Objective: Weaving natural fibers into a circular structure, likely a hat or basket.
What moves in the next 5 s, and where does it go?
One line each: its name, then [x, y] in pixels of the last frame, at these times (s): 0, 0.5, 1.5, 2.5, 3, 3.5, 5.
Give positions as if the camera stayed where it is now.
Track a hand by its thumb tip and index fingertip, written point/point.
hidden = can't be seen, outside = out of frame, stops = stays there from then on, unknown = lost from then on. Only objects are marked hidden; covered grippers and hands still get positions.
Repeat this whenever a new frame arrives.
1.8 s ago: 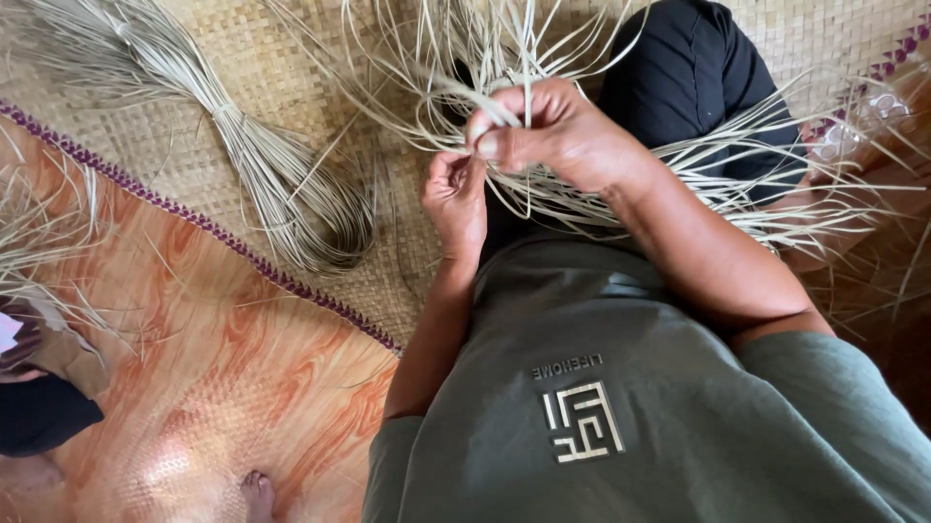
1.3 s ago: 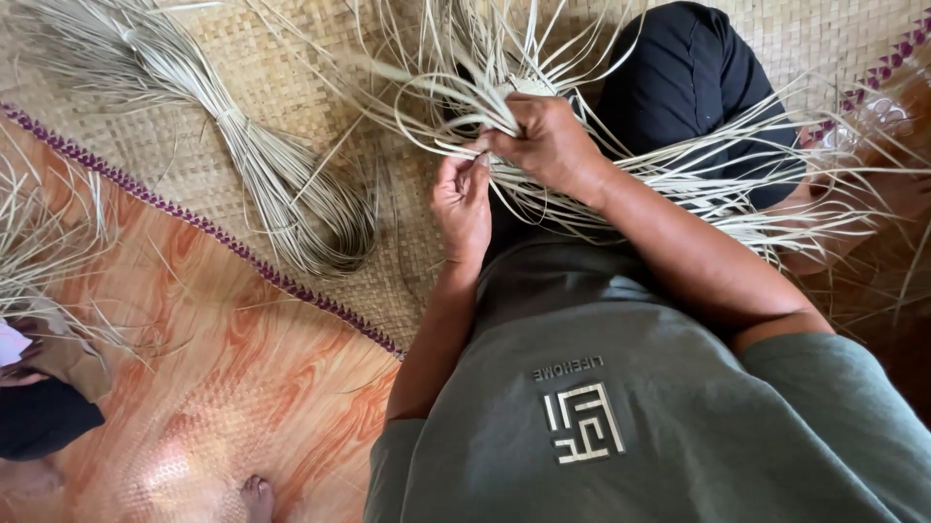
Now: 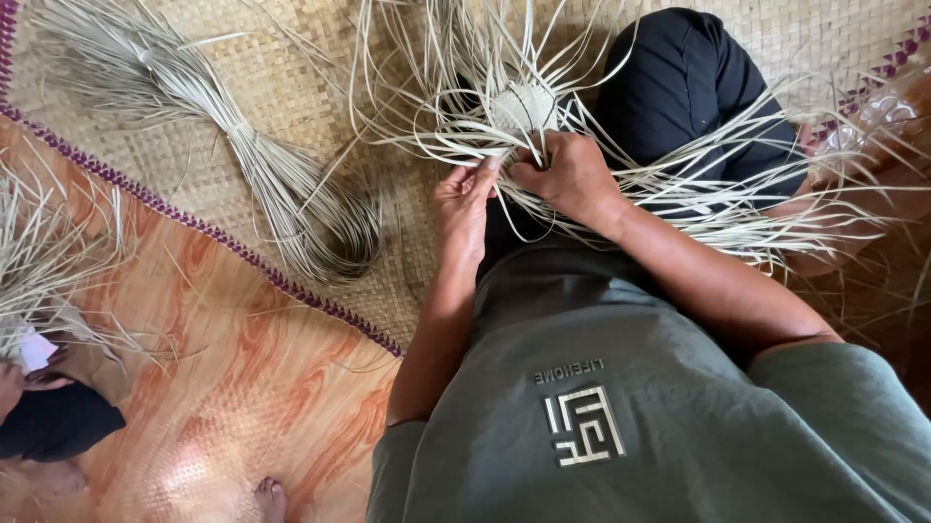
right hand: [518, 173]/[529, 172] [523, 172]/[525, 169] [492, 151]/[482, 148] [506, 135]/[504, 146] [518, 174]/[524, 172] [507, 204]/[500, 204] [534, 164]/[538, 179]

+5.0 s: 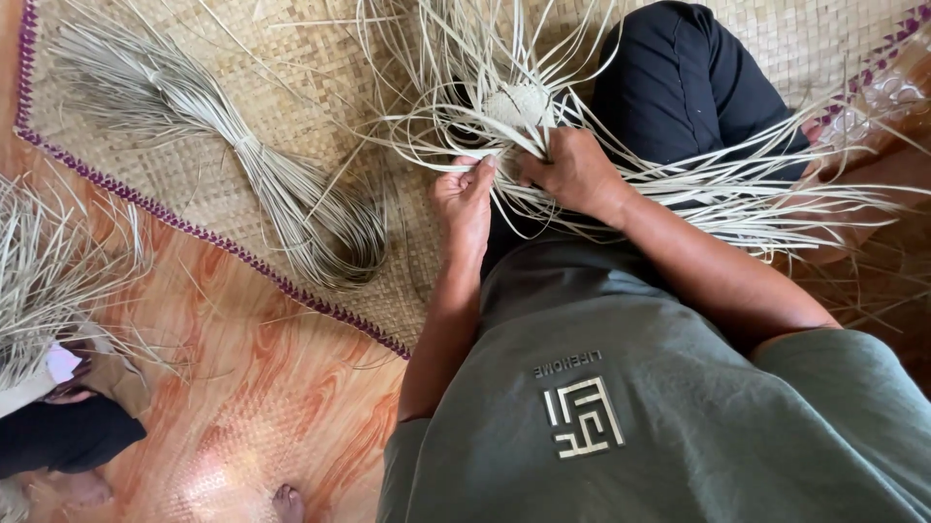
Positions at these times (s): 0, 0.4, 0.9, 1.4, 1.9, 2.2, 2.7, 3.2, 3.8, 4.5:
left hand: [491, 157]/[493, 155] [480, 157]/[480, 152] [486, 167]/[492, 160] [483, 162]/[471, 146] [485, 161]/[477, 150] [487, 165]/[476, 152] [480, 159]/[473, 142] [485, 157]/[478, 149] [492, 156]/[490, 147] [497, 164]/[488, 153]
right hand: [525, 162]/[529, 177] [524, 163]/[532, 165] [485, 160]/[523, 169] [487, 162]/[488, 158] [492, 125]/[505, 143] [480, 149]/[497, 159] [475, 148]/[492, 154] [508, 184]/[510, 179] [508, 168]/[529, 142] [511, 171]/[526, 148]

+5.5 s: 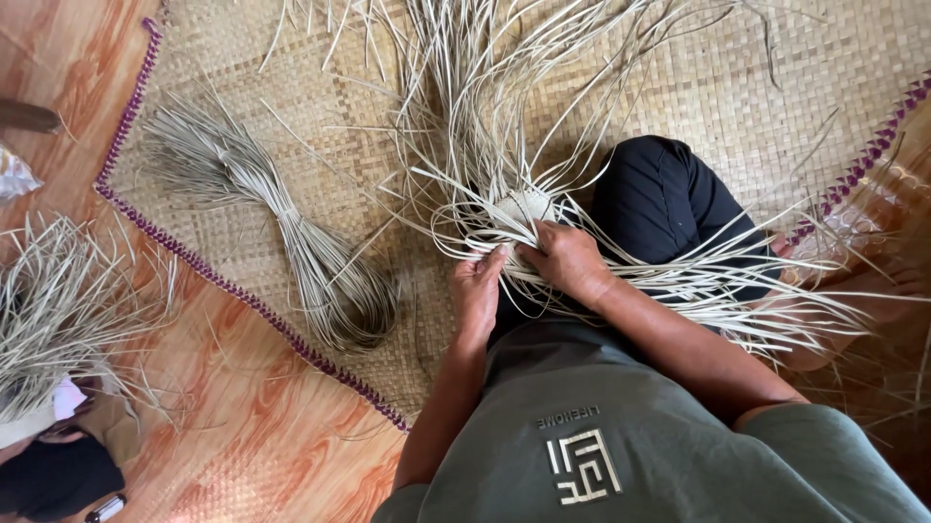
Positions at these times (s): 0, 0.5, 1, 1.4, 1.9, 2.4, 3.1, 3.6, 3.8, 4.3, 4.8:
left hand: [506, 250]/[502, 241] [498, 246]/[500, 241] [500, 251]/[499, 251] [506, 250]/[507, 245] [508, 255]/[506, 246] [504, 253]/[504, 249] [506, 266]/[512, 258] [509, 261]/[508, 249] [510, 263]/[502, 247] [511, 261]/[510, 250] [510, 258]/[511, 252]
right hand: [519, 254]/[534, 239] [526, 258]/[524, 262] [530, 269]/[548, 259] [526, 270]/[533, 263] [532, 267]/[550, 263] [517, 265]/[553, 284] [506, 256]/[537, 262] [506, 258]/[520, 252] [505, 251]/[517, 246] [503, 254]/[520, 256] [523, 279]/[527, 273]

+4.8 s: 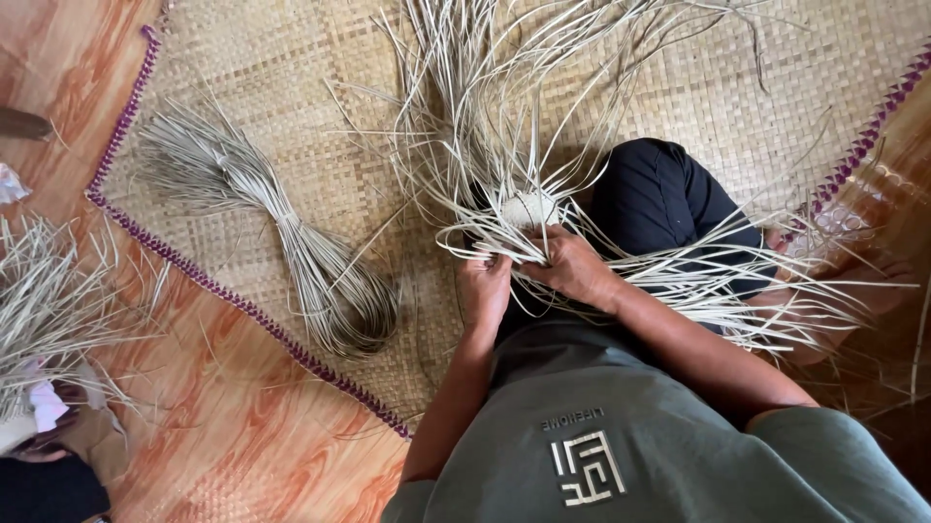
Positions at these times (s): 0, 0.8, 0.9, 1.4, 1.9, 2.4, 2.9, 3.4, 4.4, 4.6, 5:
right hand: [521, 271]/[524, 265] [535, 253]/[534, 251] [539, 258]/[542, 257] [531, 271]/[528, 270] [543, 272]/[535, 270] [528, 270]/[530, 266] [539, 246]/[539, 251] [544, 257]/[538, 252] [534, 264]/[546, 266] [514, 259]/[528, 265] [505, 240]/[517, 256]

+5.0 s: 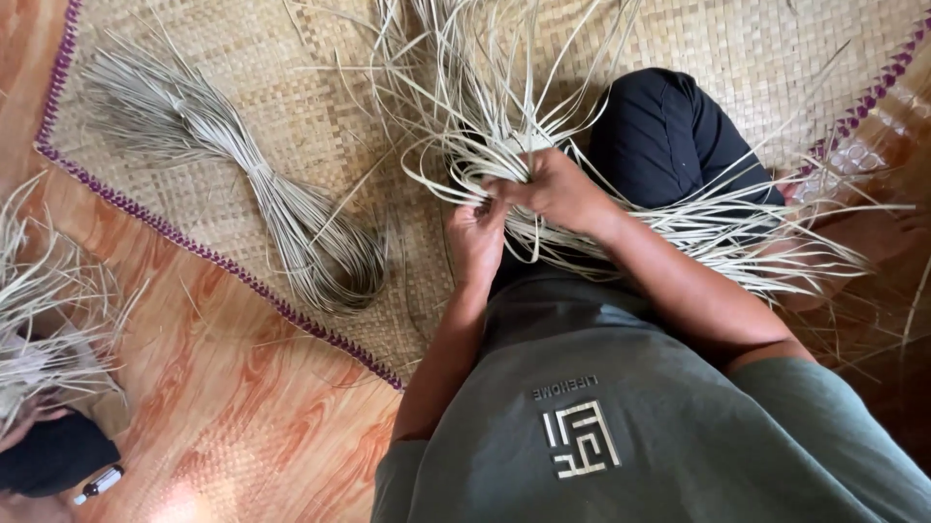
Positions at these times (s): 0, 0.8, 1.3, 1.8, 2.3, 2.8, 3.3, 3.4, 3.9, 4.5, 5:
left hand: [502, 202]/[506, 199] [509, 191]/[503, 174] [509, 202]/[506, 189] [505, 202]/[506, 189] [509, 203]/[510, 190] [514, 202]/[513, 192] [509, 184]/[511, 182] [505, 180]/[506, 177] [315, 114]/[306, 112] [436, 198]/[443, 199] [502, 192]/[497, 196]
right hand: [498, 189]/[511, 207] [525, 203]/[547, 210] [532, 204]/[552, 216] [522, 195]/[515, 199] [523, 196]/[535, 216] [511, 187]/[523, 172] [505, 258]/[506, 189] [535, 246]/[529, 186] [654, 253]/[646, 251] [607, 206]/[603, 180] [504, 209]/[499, 201]

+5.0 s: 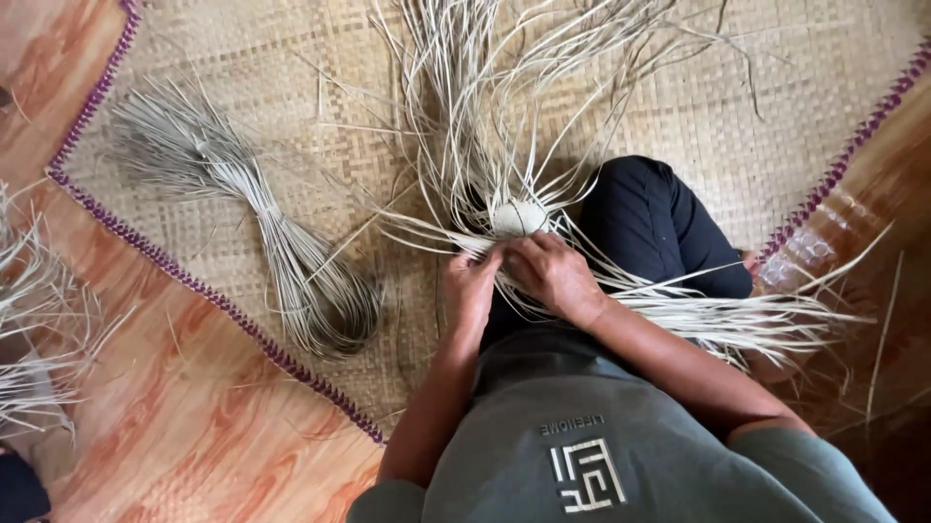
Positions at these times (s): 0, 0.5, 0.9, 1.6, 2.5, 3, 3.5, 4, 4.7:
round woven straw piece with long loose strands: [516, 225] [521, 228] [525, 227] [532, 236] [528, 231] stops
left hand: [508, 247]/[503, 251] [513, 257]/[511, 241] [516, 248]/[505, 237] [520, 246]/[516, 246] [519, 249]/[513, 243] [523, 253]/[516, 242] [522, 258]/[520, 251] [533, 246]/[527, 236] [493, 264]/[497, 259]
right hand: [513, 260]/[509, 252] [514, 245]/[504, 231] [512, 247]/[509, 242] [401, 367]/[388, 372] [531, 241]/[528, 220] [520, 250]/[508, 236] [500, 275]/[495, 278] [447, 337]/[459, 337] [532, 243]/[529, 236]

